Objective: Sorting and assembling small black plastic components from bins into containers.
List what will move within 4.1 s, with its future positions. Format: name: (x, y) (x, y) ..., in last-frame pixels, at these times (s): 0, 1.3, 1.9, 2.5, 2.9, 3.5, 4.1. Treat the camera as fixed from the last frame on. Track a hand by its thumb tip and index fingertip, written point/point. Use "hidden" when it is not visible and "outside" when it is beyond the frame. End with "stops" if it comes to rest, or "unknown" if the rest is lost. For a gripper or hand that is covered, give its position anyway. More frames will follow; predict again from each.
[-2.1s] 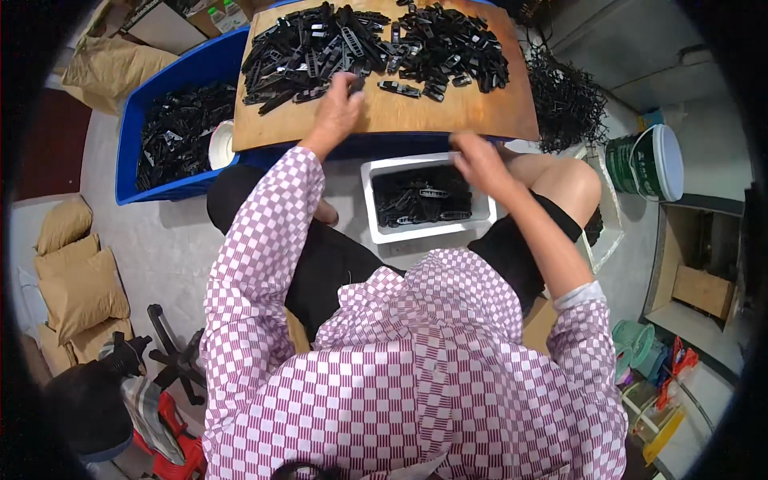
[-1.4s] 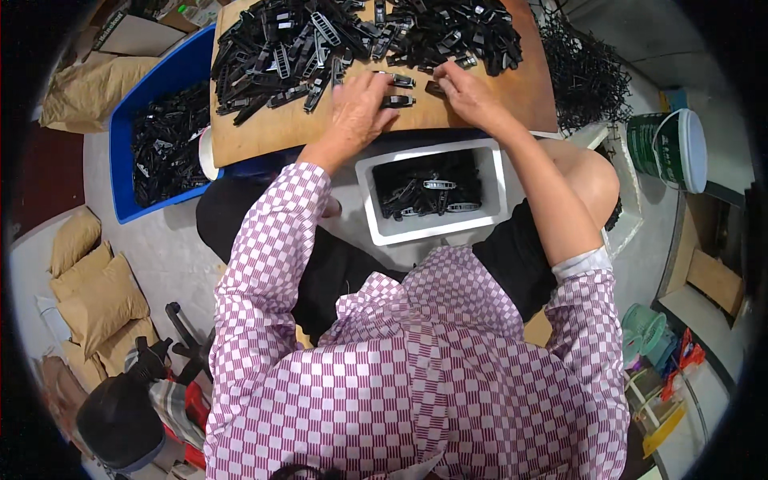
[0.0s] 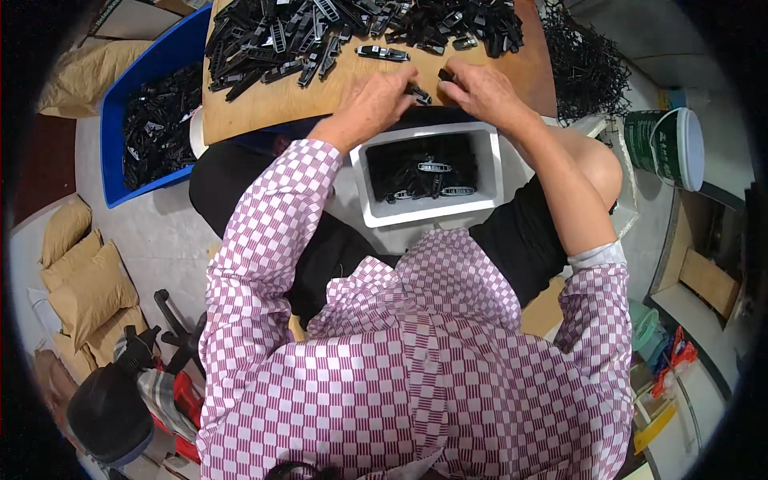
long black plastic clip: (416, 94) (414, 120) hidden hidden hidden hidden hidden
long black plastic clip: (383, 53) (383, 53) (405, 79) (400, 83) (403, 86) (401, 87) hidden
small black plastic lever: (464, 43) (464, 43) (449, 49) (421, 80) (422, 84) (417, 87) hidden
left hand: (407, 97)/(410, 79) (399, 113)/(396, 100) (386, 84)/(384, 71) (386, 91)/(381, 84) (395, 99)/(388, 90) (392, 99)/(387, 90) (346, 65)/(335, 50)
right hand: (445, 84)/(453, 73) (431, 127)/(434, 116) (449, 61)/(447, 47) (434, 90)/(435, 79) (439, 103)/(442, 93) (431, 105)/(441, 96) (436, 110)/(439, 97)

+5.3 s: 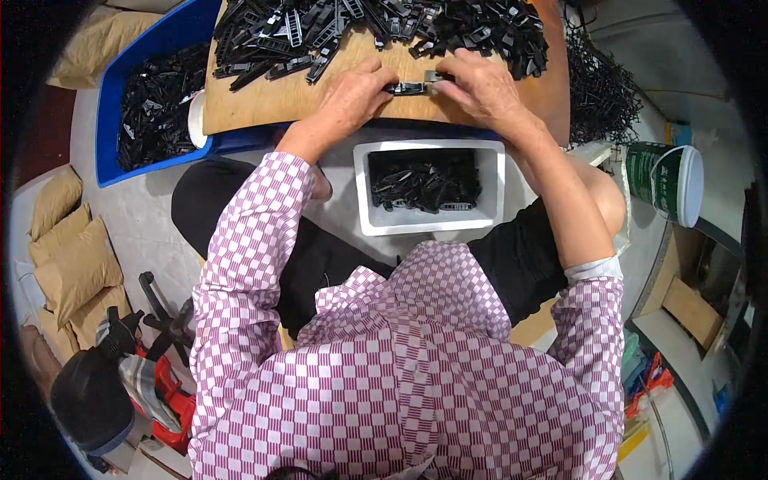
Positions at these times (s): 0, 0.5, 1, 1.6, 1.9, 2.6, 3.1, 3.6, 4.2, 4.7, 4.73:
long black plastic clip: (407, 88) (403, 86) (411, 101) (411, 101) (411, 101) (411, 101) (411, 101) (411, 101) (411, 101) (411, 101) (407, 109)
long black plastic clip: hidden hidden (377, 34) (385, 51) (385, 64) (412, 75) (405, 72) (409, 84) (415, 85) (409, 85) (408, 89)
small black plastic lever: (436, 79) (420, 92) hidden hidden hidden hidden hidden hidden hidden hidden hidden
small black plastic lever: hidden hidden hidden hidden hidden hidden (436, 53) (444, 77) (437, 87) (420, 85) (420, 85)
left hand: (388, 95)/(390, 80) (389, 99)/(386, 88) (387, 53)/(380, 38) (384, 52)/(381, 47) (375, 64)/(376, 50) (396, 77)/(404, 54) (382, 74)/(380, 50) (392, 86)/(395, 70) (395, 86)/(393, 75) (397, 93)/(396, 82) (398, 97)/(397, 86)
right hand: (441, 84)/(446, 72) (420, 99)/(428, 90) (419, 71)/(418, 55) (437, 65)/(429, 51) (429, 59)/(425, 48) (426, 61)/(421, 46) (439, 61)/(437, 44) (449, 77)/(448, 67) (438, 94)/(442, 82) (421, 92)/(429, 83) (423, 91)/(432, 82)

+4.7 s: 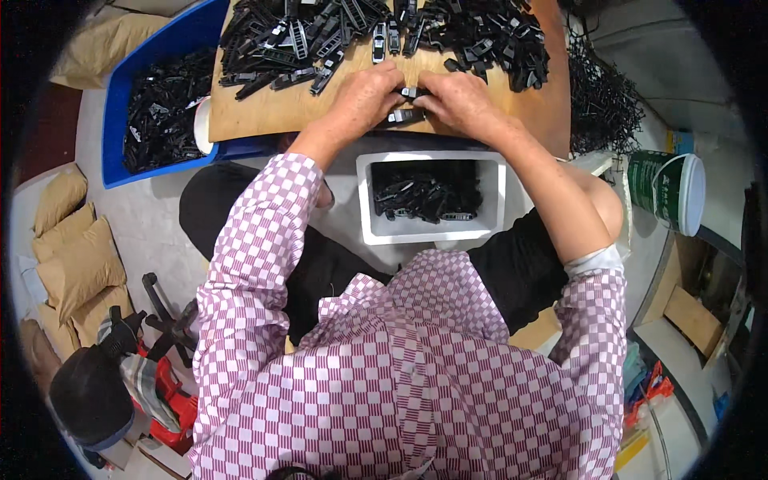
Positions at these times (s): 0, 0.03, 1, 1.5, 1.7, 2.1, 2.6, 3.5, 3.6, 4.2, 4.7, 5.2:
long black plastic clip: (379, 42) (379, 42) (387, 84) (410, 102) (411, 106) (412, 107) (410, 107) (406, 112) (406, 112) (406, 112) (406, 112) (407, 133)
long black plastic clip: (326, 72) (326, 72) (326, 72) (326, 72) (326, 72) (326, 72) (326, 72) (361, 82) (356, 77) (417, 89) (414, 90) (406, 111)
small black plastic lever: hidden hidden (441, 85) (428, 100) (432, 110) (439, 119) (434, 120) hidden hidden hidden hidden hidden
small black plastic lever: hidden hidden hidden hidden hidden hidden hidden (472, 74) (466, 86) (436, 87) (434, 100) hidden
left hand: (398, 101)/(398, 90) (400, 104)/(399, 93) (367, 94)/(363, 84) (387, 105)/(384, 93) (391, 111)/(388, 101) (394, 116)/(393, 108) (393, 116)/(395, 110) (349, 80)/(354, 70) (340, 75)/(347, 64) (400, 95)/(402, 82) (399, 98)/(397, 86) (390, 117)/(391, 105)
right hand: (422, 100)/(430, 91) (425, 99)/(433, 90) (447, 89)/(447, 77) (433, 108)/(437, 96) (438, 117)/(443, 107) (442, 129)/(450, 118) (432, 130)/(443, 120) (470, 82)/(479, 70) (465, 91)/(471, 77) (437, 96)/(447, 84) (432, 110)/(444, 99) (411, 115)/(418, 103)

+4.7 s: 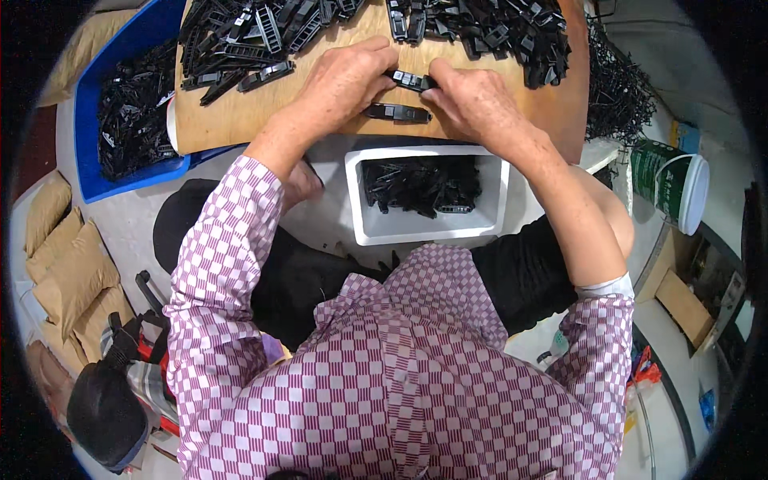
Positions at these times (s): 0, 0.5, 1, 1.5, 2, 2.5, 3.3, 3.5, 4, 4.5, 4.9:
white foam box: (427, 194) (427, 194) (422, 176) (413, 161) (421, 175) stops
long black plastic clip: (397, 113) (399, 132) hidden hidden hidden hidden hidden hidden hidden hidden hidden
long black plastic clip: (408, 80) (398, 104) hidden hidden hidden hidden hidden hidden hidden hidden hidden
long black plastic clip: hidden hidden hidden hidden hidden hidden (389, 72) (398, 84) (394, 88) (395, 98) (395, 98)
small black plastic lever: hidden hidden hidden hidden hidden hidden hidden hidden (442, 88) (422, 87) (416, 95)
left hand: (388, 81)/(385, 68) (378, 102)/(379, 88) (362, 160)/(337, 153) (352, 135)/(330, 130) (387, 138)/(386, 122) (381, 35)/(414, 20) (360, 68)/(381, 47) (372, 75)/(385, 60) (372, 80)/(371, 66) (379, 90)/(377, 79) (379, 95)/(380, 82)
right hand: (426, 94)/(440, 81) (403, 99)/(410, 86) (454, 184)/(450, 165) (448, 159)/(441, 136) (453, 46)/(455, 28) (454, 52)/(450, 40) (449, 78)/(453, 71) (442, 71)/(445, 60) (452, 92)/(438, 76) (424, 99)/(433, 82) (410, 107)/(423, 94)

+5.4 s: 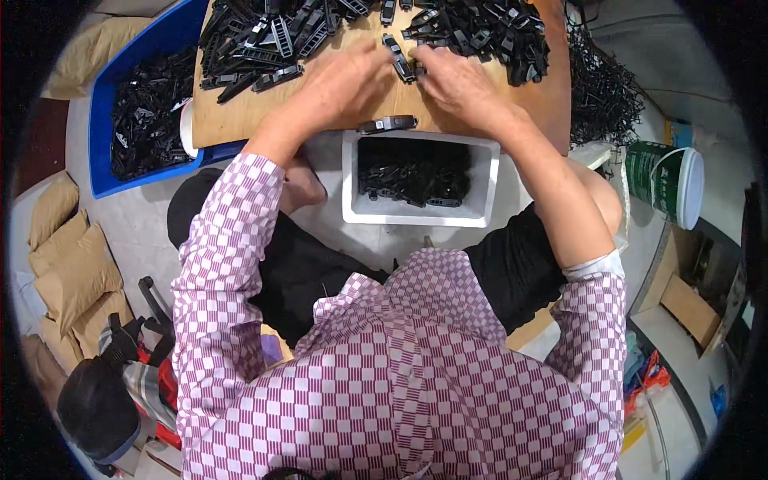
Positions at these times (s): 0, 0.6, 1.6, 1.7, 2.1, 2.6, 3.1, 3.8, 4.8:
long black plastic clip: (398, 58) (404, 89) (399, 86) (399, 86) (397, 89) (389, 85) (392, 100) stops
long black plastic clip: hidden hidden hidden hidden hidden hidden outside (403, 74) (395, 77)
small black plastic lever: (419, 68) (429, 84) (420, 65) (420, 69) (423, 92) (402, 90) hidden hidden hidden
small black plastic lever: hidden hidden hidden hidden hidden hidden hidden (428, 81) (411, 83)
left hand: (377, 86)/(384, 70) (393, 85)/(399, 67) (404, 62)/(398, 57) (399, 64)/(394, 57) (379, 84)/(379, 74) (380, 93)/(379, 81) (383, 30)/(384, 15) (378, 89)/(389, 76) (373, 89)/(371, 82)
right hand: (417, 78)/(418, 59) (427, 73)/(419, 68) (418, 80)/(426, 68) (420, 79)/(429, 68) (420, 101)/(434, 93) (395, 101)/(410, 92) (426, 62)/(420, 48) (437, 86)/(440, 71) (414, 94)/(425, 88)

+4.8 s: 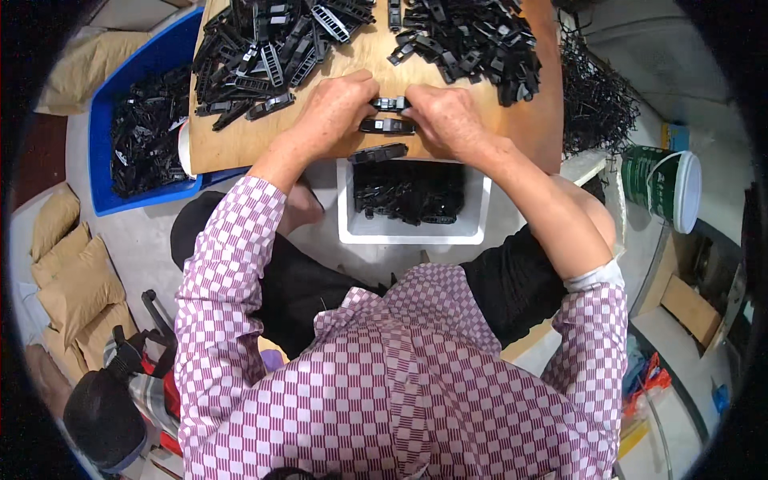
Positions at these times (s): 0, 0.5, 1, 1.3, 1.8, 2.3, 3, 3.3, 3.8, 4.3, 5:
long black plastic clip: (395, 13) (395, 13) (395, 13) (395, 13) hidden hidden (399, 100) (390, 97) (383, 93) hidden hidden
small black plastic lever: (406, 103) (411, 69) (414, 101) hidden hidden hidden hidden hidden hidden hidden hidden
small black plastic lever: hidden hidden hidden hidden hidden (427, 45) (433, 90) (412, 90) hidden hidden hidden
left hand: (368, 109)/(366, 103) (365, 96)/(364, 85) (374, 106)/(372, 96) (373, 105)/(373, 95) (379, 21)/(392, 9) (386, 31)/(400, 25) (388, 95)/(386, 87) (371, 98)/(368, 91) (378, 102)/(375, 91) (326, 42)/(327, 26) (322, 52)/(311, 48)
right hand: (408, 114)/(419, 108) (411, 79)/(422, 73) (417, 109)/(427, 102) (401, 111)/(412, 103) (402, 63)/(400, 58) (430, 54)/(419, 42) (439, 96)/(444, 86) (417, 98)/(427, 90) (397, 98)/(404, 89) (443, 75)/(451, 61) (440, 84)/(426, 71)

